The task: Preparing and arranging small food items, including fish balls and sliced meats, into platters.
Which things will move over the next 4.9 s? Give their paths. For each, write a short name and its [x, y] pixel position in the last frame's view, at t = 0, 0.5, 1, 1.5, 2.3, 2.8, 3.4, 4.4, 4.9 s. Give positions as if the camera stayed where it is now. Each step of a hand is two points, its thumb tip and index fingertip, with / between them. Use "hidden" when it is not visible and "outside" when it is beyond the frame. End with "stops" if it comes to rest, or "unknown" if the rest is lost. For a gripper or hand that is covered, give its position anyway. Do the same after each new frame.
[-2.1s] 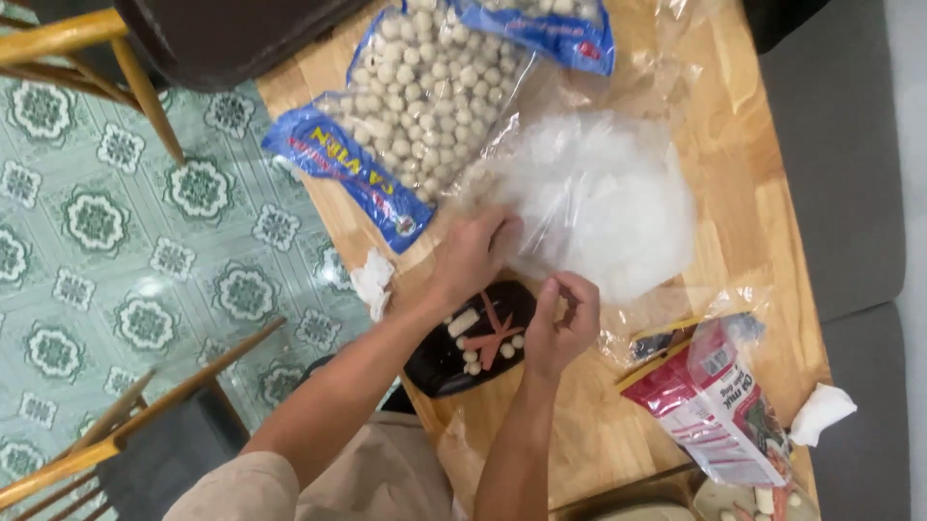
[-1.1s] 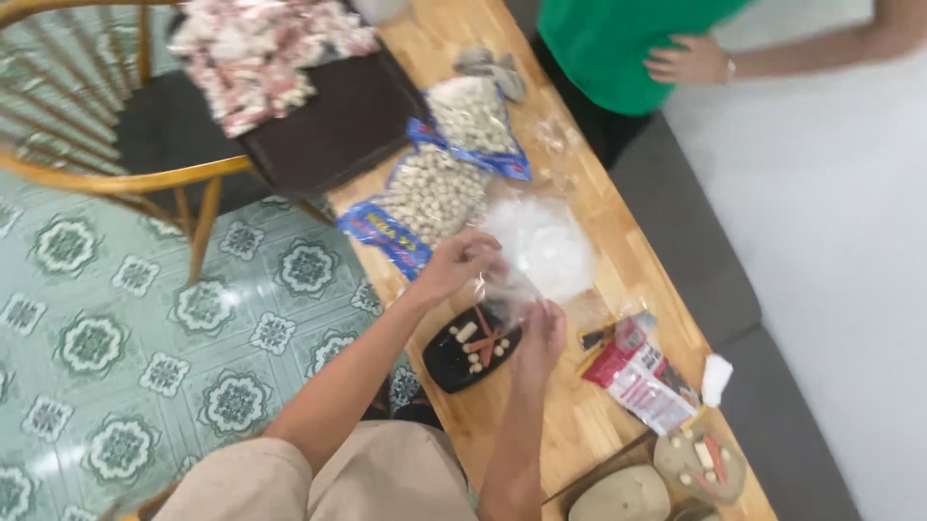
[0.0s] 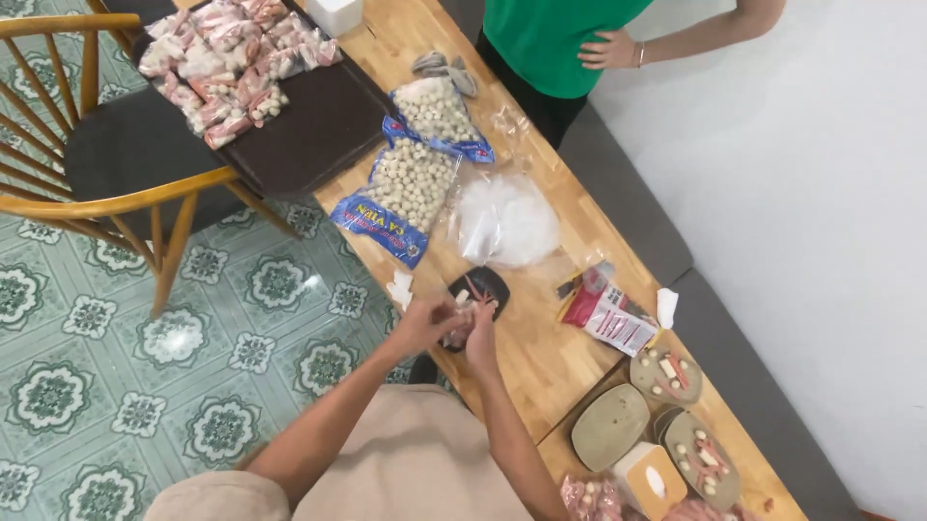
small clear plastic bag: [458, 318] [442, 308] [445, 306] [452, 322] [433, 309] [447, 287] [430, 301] [393, 324] [426, 322]
pink meat strip: hidden hidden hidden hidden [484, 312] [501, 291] [436, 292] [413, 308] hidden
left hand: [461, 317]/[457, 315] [438, 295]/[442, 305] [445, 307]/[436, 298] [449, 329]/[445, 312] [434, 302]/[424, 293] [446, 298]/[436, 272] [421, 298]/[412, 278] [383, 326]/[382, 311] [419, 317]/[415, 315]
right hand: [491, 301]/[469, 317] [447, 318]/[462, 310] [454, 308]/[461, 307] [459, 308]/[474, 312] [482, 307]/[491, 317] [513, 300]/[513, 300] [446, 290]/[446, 287] [408, 316]/[408, 303] [469, 315]/[478, 309]

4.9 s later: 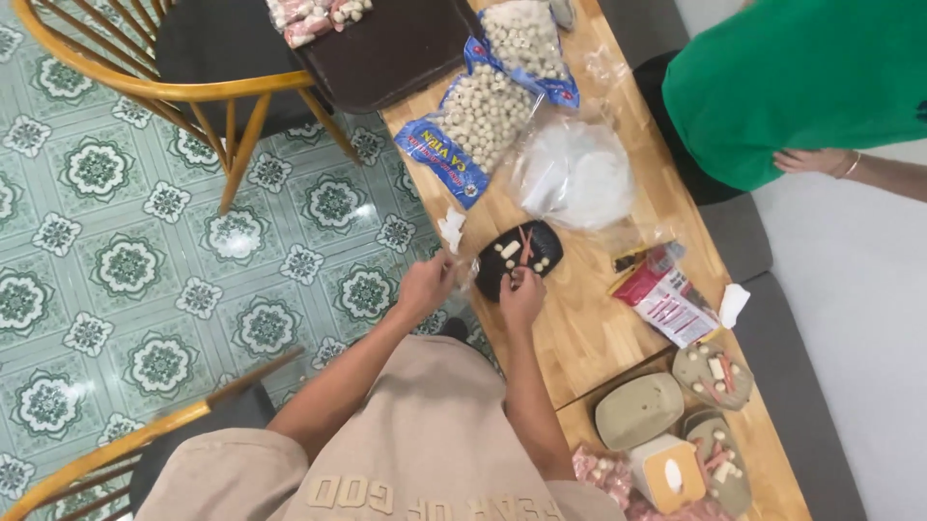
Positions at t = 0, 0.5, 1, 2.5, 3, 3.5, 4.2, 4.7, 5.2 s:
small clear plastic bag: [461, 274] [481, 276] [480, 271] [479, 266] [481, 268] [474, 266] [475, 261] [482, 262] [490, 270]
left hand: [454, 267]/[451, 264] [471, 273]/[467, 259] [465, 264]/[466, 257] [475, 250]/[478, 242] [474, 256]/[477, 244] [469, 254]/[470, 246] [470, 248]/[473, 241] [466, 251]/[462, 249] [483, 270]/[478, 246]
right hand: [505, 275]/[516, 271] [519, 276]/[521, 266] [493, 258]/[500, 248] [490, 256]/[498, 247] [500, 264]/[506, 259] [497, 270]/[504, 267] [487, 258]/[497, 246] [501, 256]/[508, 256] [508, 261]/[506, 256]

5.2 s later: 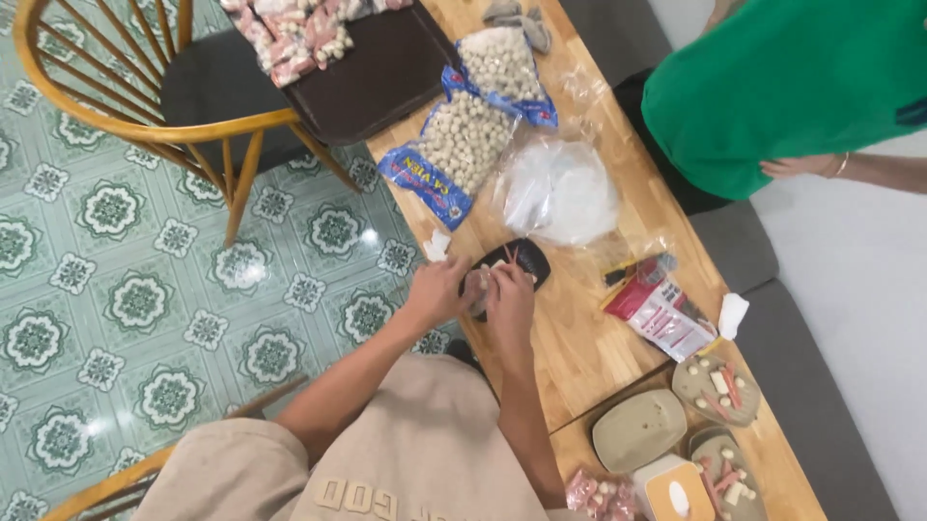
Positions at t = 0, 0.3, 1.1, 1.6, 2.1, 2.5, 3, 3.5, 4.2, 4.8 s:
small clear plastic bag: [475, 285] [467, 286] [460, 249] [485, 247] [500, 235] [526, 221] [525, 222] [509, 212] [489, 239] [496, 240]
white cylindrical food piece: [497, 265] [497, 265] [497, 265] [514, 255] [510, 252] [544, 224] [534, 229] [508, 206] [487, 233] hidden
left hand: [468, 285]/[463, 262] [455, 284]/[453, 269] [447, 258]/[444, 244] [481, 254]/[477, 249] [491, 242]/[495, 225] [517, 223]/[519, 207] [519, 226]/[518, 213] [492, 214]/[488, 205] [483, 234]/[478, 230] [491, 232]/[485, 230]
right hand: [492, 276]/[491, 271] [487, 287]/[485, 274] [488, 270]/[498, 282] [506, 270]/[521, 244] [509, 260]/[518, 250] [548, 229]/[544, 213] [536, 239]/[540, 222] [530, 253]/[526, 243] [476, 273]/[483, 260] [501, 250]/[502, 234]

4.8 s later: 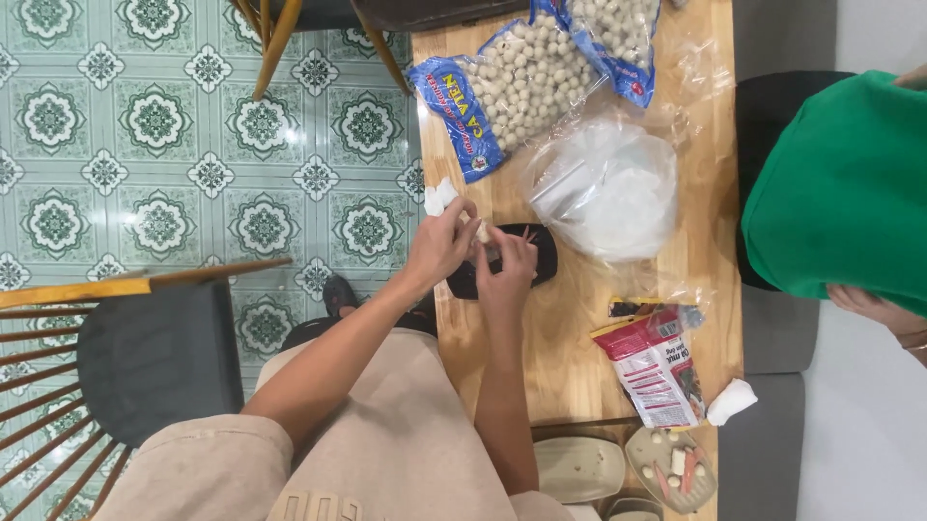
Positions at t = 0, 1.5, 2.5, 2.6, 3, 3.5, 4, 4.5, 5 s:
pink meat strip: [526, 233] [512, 246] hidden hidden hidden hidden hidden hidden hidden
pink meat strip: [532, 237] [532, 237] [532, 237] [506, 238] [512, 242] [491, 243] hidden hidden hidden
left hand: [477, 220]/[472, 215] [468, 236]/[469, 210] [465, 243]/[476, 208] [464, 243]/[474, 208] [466, 237]/[471, 206] [471, 234]/[478, 209] [477, 248]/[487, 219] [475, 249]/[488, 221] [470, 237]/[476, 213]
right hand: [481, 245]/[488, 227] [512, 266]/[512, 280] [494, 244]/[511, 251] [495, 243]/[506, 252] [511, 255]/[519, 256] [483, 256]/[508, 235] [497, 282]/[511, 268] [496, 273]/[504, 264] [503, 264]/[537, 256]

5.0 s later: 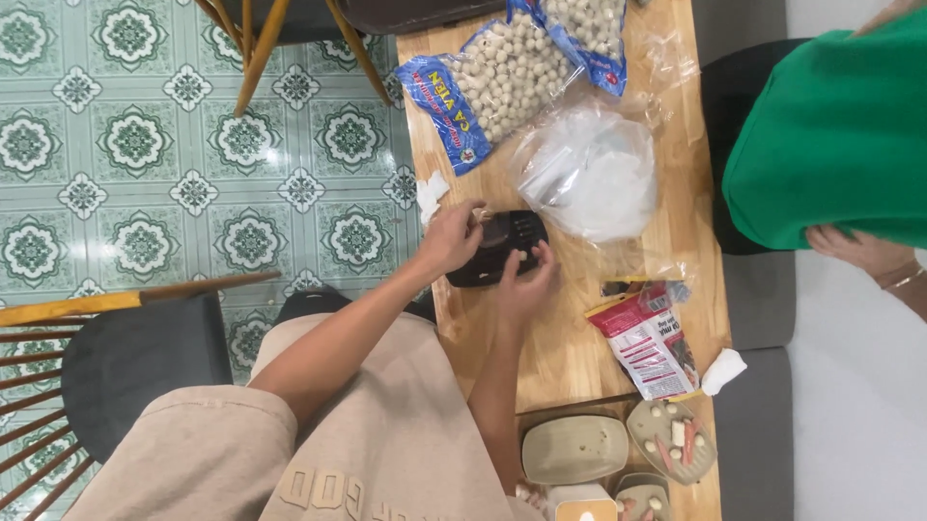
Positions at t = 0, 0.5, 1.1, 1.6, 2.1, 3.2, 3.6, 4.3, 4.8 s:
small clear plastic bag: [490, 227] [486, 228] [438, 211] [230, 201] [161, 262] outside [34, 275] [130, 140] outside
left hand: [478, 228]/[482, 206] [476, 235]/[480, 210] [424, 219]/[428, 190] [210, 203]/[207, 199] [156, 281]/[154, 276] [50, 312]/outside [45, 283]/[44, 275] [93, 140]/[115, 129] outside
right hand: [511, 253]/[543, 243] [503, 262]/[514, 253] [440, 223]/[452, 214] [237, 198]/[247, 183] [149, 250]/[144, 235] outside outside [129, 124]/[130, 132] outside/[224, 12]

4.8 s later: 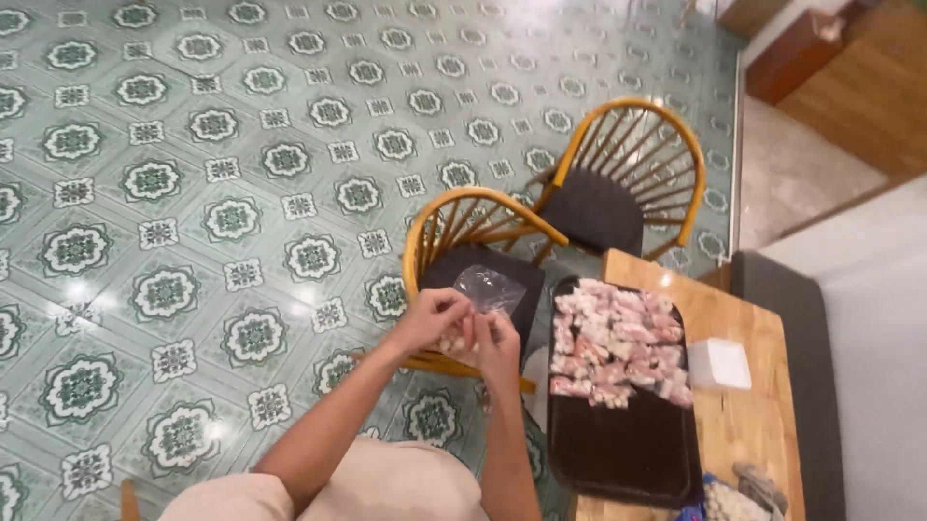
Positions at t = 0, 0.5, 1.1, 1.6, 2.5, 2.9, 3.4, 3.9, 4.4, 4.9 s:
small clear plastic bag: [477, 308] [503, 345] [560, 435] [618, 511] [666, 498] [659, 508] outside outside [630, 496] [646, 447]
left hand: [466, 305]/[469, 312] [504, 348]/[509, 350] [568, 431]/[578, 439] [624, 506]/[630, 513] [657, 493]/[661, 471] [653, 500]/[667, 493] outside outside [626, 482]/[639, 477] [646, 436]/[642, 429]
right hand: [475, 319]/[472, 328] [513, 346]/[514, 343] [579, 452]/[579, 441] outside outside/[674, 510] outside outside outside outside/[638, 508] [655, 464]/[657, 458]

